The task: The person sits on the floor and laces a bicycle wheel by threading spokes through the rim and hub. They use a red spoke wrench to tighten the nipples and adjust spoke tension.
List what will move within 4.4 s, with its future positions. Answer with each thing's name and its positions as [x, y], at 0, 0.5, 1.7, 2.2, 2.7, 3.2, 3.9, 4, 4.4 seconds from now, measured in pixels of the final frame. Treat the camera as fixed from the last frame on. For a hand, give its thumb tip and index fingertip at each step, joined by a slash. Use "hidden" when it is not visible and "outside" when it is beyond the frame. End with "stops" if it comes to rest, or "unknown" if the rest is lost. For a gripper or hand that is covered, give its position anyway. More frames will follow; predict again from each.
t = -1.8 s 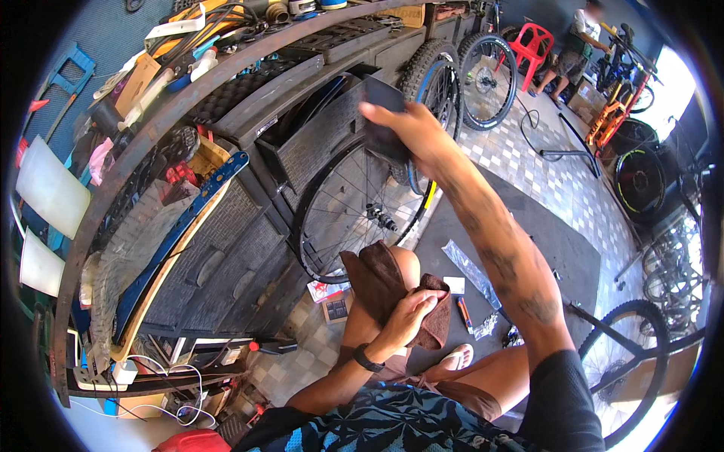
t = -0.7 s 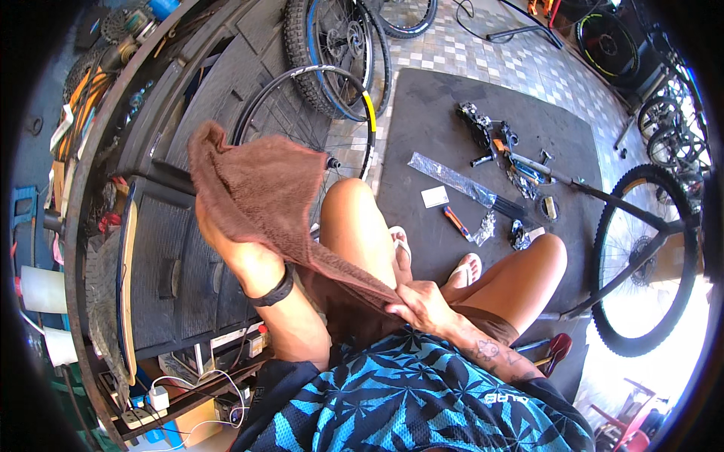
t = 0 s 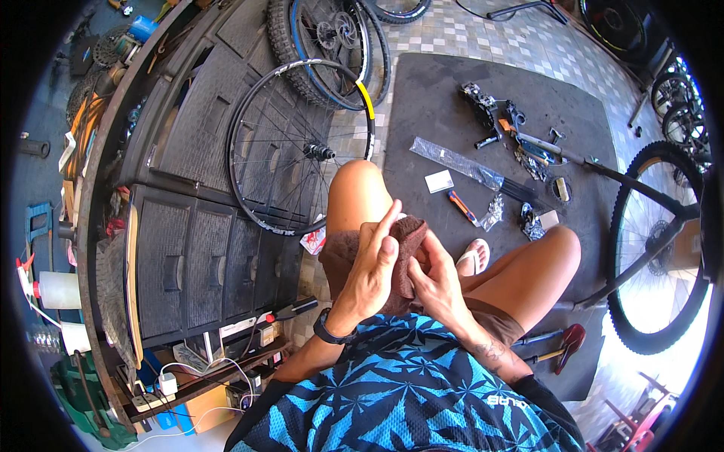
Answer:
brown towel: [390, 260] [385, 259] [349, 276] stops
black tireless bicycle wheel with yellow decal: [310, 149] [310, 149] [388, 104] [401, 114] [367, 194] [355, 206] [423, 180] [456, 154] [456, 154]
thin black spoke: hidden hidden hidden hidden hidden hidden hidden [595, 235] [435, 229]
left hand: [397, 243]/[391, 201] [427, 302]/[357, 201] [288, 14]/outside [166, 5]/outside [294, 104]/[297, 101] [279, 111]/[279, 109] [271, 84]/[264, 76] [353, 129]/[356, 116] [461, 239]/[467, 232]
right hand: [403, 254]/[402, 236] [398, 253]/[376, 252] [609, 243]/[594, 236] [645, 254]/[639, 235] [551, 234]/[542, 237] [512, 191]/[511, 191] [576, 222]/[577, 217] [593, 224]/[594, 221] [472, 275]/[475, 270]

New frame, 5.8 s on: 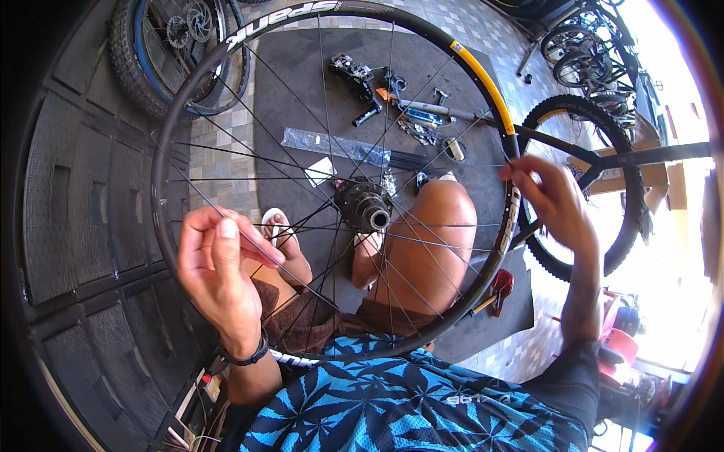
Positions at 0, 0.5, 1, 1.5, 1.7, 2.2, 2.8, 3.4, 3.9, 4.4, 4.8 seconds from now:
black tireless bicycle wheel with yellow decal: [361, 203] [389, 223] [386, 225] [388, 224] [387, 224] [387, 224] [387, 224] [387, 224] [379, 212] [365, 212] [364, 217]
thin black spoke: [232, 223] [215, 241] [214, 238] [220, 231] [223, 231] [223, 230] [225, 230] [227, 229] [317, 246] [414, 261] [456, 297]
red spoke wrench: hidden hidden [381, 159] [387, 167] [387, 167] [382, 172] [379, 174] [378, 173] [395, 178] hidden hidden
left hand: [220, 222]/[232, 214] [212, 254]/[228, 245] [215, 249]/[226, 239] [220, 242]/[231, 233] [225, 241]/[235, 233] [226, 240]/[236, 232] [228, 242]/[236, 232] [232, 239]/[240, 229] [385, 255]/[381, 226] [396, 259]/[397, 231] [425, 289]/[428, 265]
right hand: [517, 168]/[507, 173] [365, 136]/[366, 144] [337, 161]/[338, 171] [341, 182]/[348, 185] [342, 182]/[351, 186] [342, 182]/[350, 192] [335, 182]/[347, 192] [337, 182]/[342, 191] [353, 202]/[350, 207] [361, 176]/[381, 184] [445, 187]/[445, 169]

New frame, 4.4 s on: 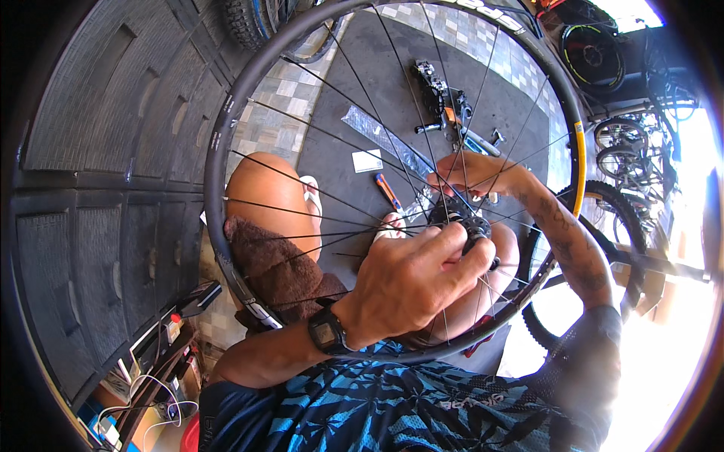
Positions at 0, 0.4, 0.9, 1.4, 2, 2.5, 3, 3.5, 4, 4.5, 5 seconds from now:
black tireless bicycle wheel with yellow decal: [452, 218] [449, 222] [449, 222] [422, 205] [508, 226] [437, 206] [426, 212] [421, 224] [414, 224] stops
thin black spoke: [486, 277] [527, 315] hidden hidden [463, 126] [465, 168] [472, 208] [466, 238] [449, 203] [464, 261] [461, 264]
red spoke wrench: hidden hidden hidden [517, 123] [514, 263] hidden hidden hidden hidden hidden hidden
left hand: [466, 270]/[486, 246] [500, 302]/[517, 282] [423, 219]/[434, 193] [396, 159]/[405, 149] [506, 106]/[450, 96] [492, 183]/[461, 161] [500, 221]/[469, 196] [493, 245]/[465, 217] [476, 216]/[448, 194] [482, 265]/[463, 235] [463, 246]/[480, 239]
right hand: [433, 183]/[443, 197] [523, 224]/[530, 209] [644, 294]/[642, 253] [515, 83]/[506, 91] [523, 223]/[511, 218] [443, 199]/[439, 174] [430, 208]/[428, 175] [426, 219]/[421, 183] [422, 221]/[417, 184] stops

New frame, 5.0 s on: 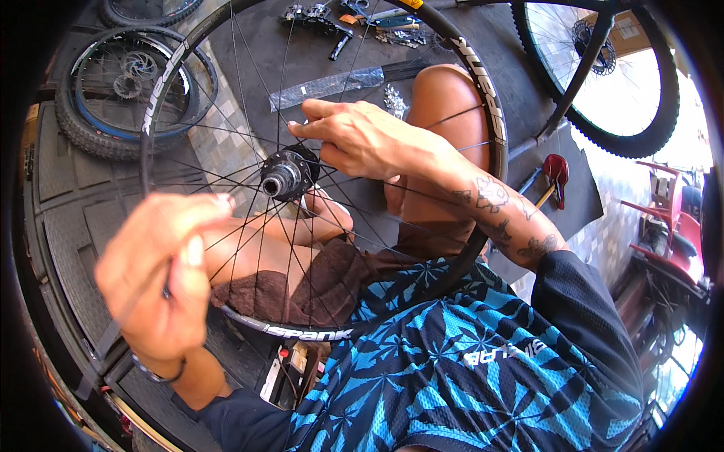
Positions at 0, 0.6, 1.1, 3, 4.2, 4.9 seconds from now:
black tireless bicycle wheel with yellow decal: [288, 174] [288, 172] [289, 172] [288, 177] [294, 160] [296, 157]
thin black spoke: [170, 260] [196, 233] [211, 236] [275, 147] [246, 105] [269, 45]
left hand: [191, 229]/[215, 197] [215, 219]/[243, 178] [229, 216]/[262, 172] [271, 164]/[263, 162] [234, 87]/[232, 81] [275, 51]/[278, 57]
right hand: [329, 147]/[294, 126] [326, 152]/[298, 132] [326, 151]/[293, 127] [328, 156]/[297, 134] [318, 35]/[328, 38] [254, 14]/[252, 8]

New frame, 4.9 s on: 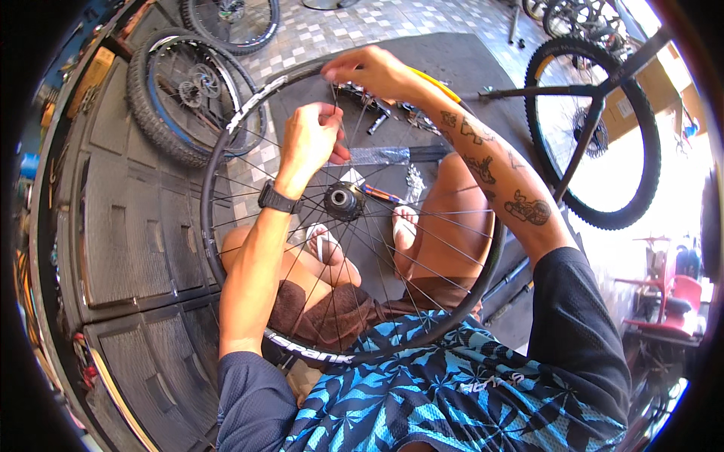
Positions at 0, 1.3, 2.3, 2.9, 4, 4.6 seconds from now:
black tireless bicycle wheel with yellow decal: [344, 201] [338, 202] [342, 199] [335, 202] [310, 226] [301, 223]
thin black spoke: [336, 107] [343, 102] [287, 115] [317, 93] hidden hidden
left hand: [342, 114]/[340, 119] [353, 123]/[335, 110] [285, 119]/[286, 112] [310, 107]/[324, 104] [318, 148]/[316, 140] [274, 179]/[252, 142]
right hand: [332, 77]/[329, 71] [406, 124]/[424, 108] [375, 68]/[388, 67] [386, 58]/[408, 71] [443, 217]/[443, 231] [454, 153]/[456, 148]

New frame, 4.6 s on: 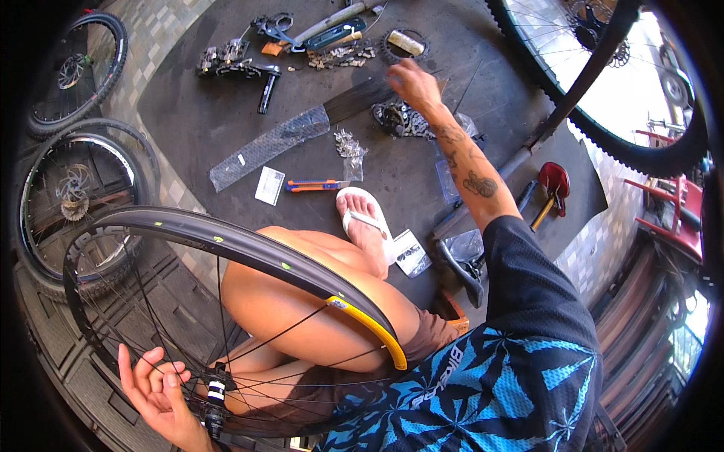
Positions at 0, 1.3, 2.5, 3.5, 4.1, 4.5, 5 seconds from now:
black tireless bicycle wheel with yellow decal: [217, 384] [218, 390] [232, 400] [215, 392] [224, 426] stops
thin black spoke: hidden hidden hidden hidden [168, 398] outside outside
red spoke wrench: hidden hidden hidden hidden [329, 421] outside outside
small silver spoke nipple: hidden hidden hidden hidden hidden [215, 451] [211, 436]
left hand: [163, 370]/[120, 342] [158, 413]/[135, 393] [230, 442]/[203, 413] [214, 431]/[189, 401] outside/[132, 428] outside/[152, 438] outside/[149, 439]
right hand: [391, 82]/[391, 74] [354, 127]/[358, 128] [362, 137]/[361, 129] [346, 105]/[351, 101] [214, 385]/[179, 368] outside/[211, 446] [222, 440]/[206, 430]

